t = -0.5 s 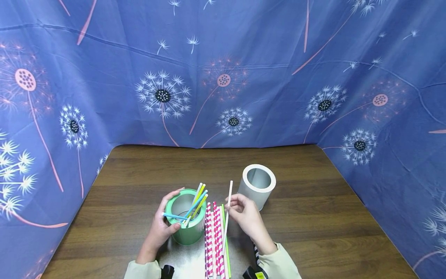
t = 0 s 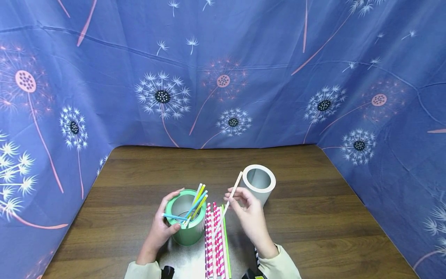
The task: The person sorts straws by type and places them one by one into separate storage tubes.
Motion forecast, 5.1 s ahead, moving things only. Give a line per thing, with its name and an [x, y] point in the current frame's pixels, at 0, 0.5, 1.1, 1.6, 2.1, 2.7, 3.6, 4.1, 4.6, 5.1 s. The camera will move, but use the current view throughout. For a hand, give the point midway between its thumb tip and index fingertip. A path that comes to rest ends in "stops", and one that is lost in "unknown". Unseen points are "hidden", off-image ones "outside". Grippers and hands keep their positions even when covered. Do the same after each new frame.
pale pink straw: [228, 204] [229, 198] [227, 195] [210, 200] [198, 206] [196, 214] [189, 221] stops
right hand: [232, 197] [237, 192] [234, 194] [214, 200] [203, 200] [208, 200] [220, 201] [225, 203] [229, 207] [229, 217]

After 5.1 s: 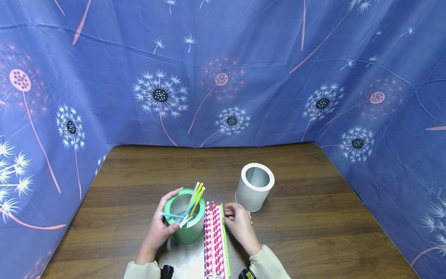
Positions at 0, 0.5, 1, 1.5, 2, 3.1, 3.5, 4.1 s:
green straw: [226, 239] [226, 239] [228, 239] [229, 239] [229, 235] [227, 213] [229, 204] [231, 198]
right hand: [228, 215] [229, 223] [229, 226] [231, 229] [233, 226] [230, 208] [232, 201] [234, 198]

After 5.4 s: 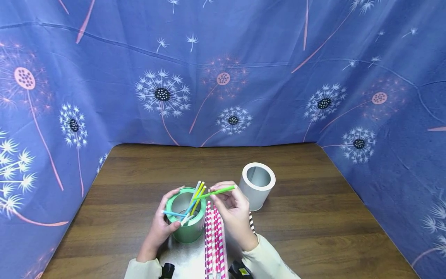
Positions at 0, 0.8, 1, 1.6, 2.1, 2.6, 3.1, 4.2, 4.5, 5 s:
green straw: [214, 193] [199, 191] [198, 189] [193, 200] [204, 200] stops
left hand: [183, 205] [183, 206] [184, 206] [184, 205] [184, 206] [184, 207] [182, 206] [162, 211] [147, 212] [194, 238]
right hand: [216, 194] [201, 192] [200, 191] [197, 189] [203, 192] [225, 191] [257, 184] [267, 179] [267, 178] unknown

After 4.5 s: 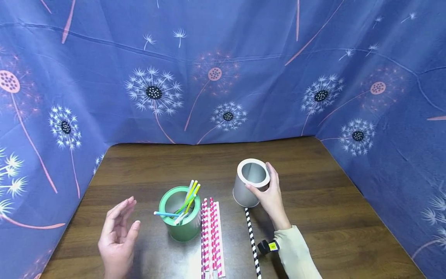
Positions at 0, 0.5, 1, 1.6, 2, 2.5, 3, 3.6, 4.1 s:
green storage tube: [180, 213] [180, 213] [180, 213] [180, 213] [180, 209] [177, 200] stops
left hand: [137, 213] [185, 237] [207, 251] [206, 254] [206, 249] [204, 236] [207, 234] stops

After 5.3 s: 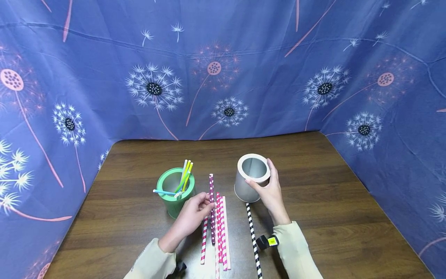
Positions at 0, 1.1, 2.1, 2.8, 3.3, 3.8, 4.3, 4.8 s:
purple patterned straw: [213, 209] [224, 156] [248, 156] [248, 160] [243, 164] [246, 175] stops
left hand: [218, 206] [232, 157] [254, 157] [255, 160] [255, 160] [257, 160] [246, 169] [222, 189]

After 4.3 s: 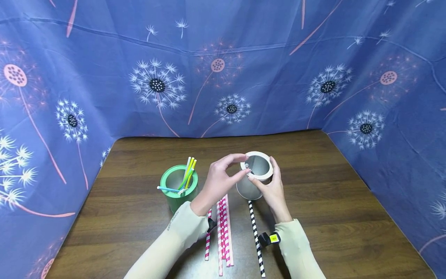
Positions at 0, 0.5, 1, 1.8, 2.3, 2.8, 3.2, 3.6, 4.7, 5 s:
red and white striped straw: [208, 231] [208, 231] [208, 231] [208, 231] [209, 225] [210, 225] [211, 224] [210, 222] [212, 201] [213, 198]
left hand: [253, 165] [229, 185] [219, 201] [213, 220] [214, 222] [215, 221] [214, 222] [217, 221] [222, 202] [223, 198]

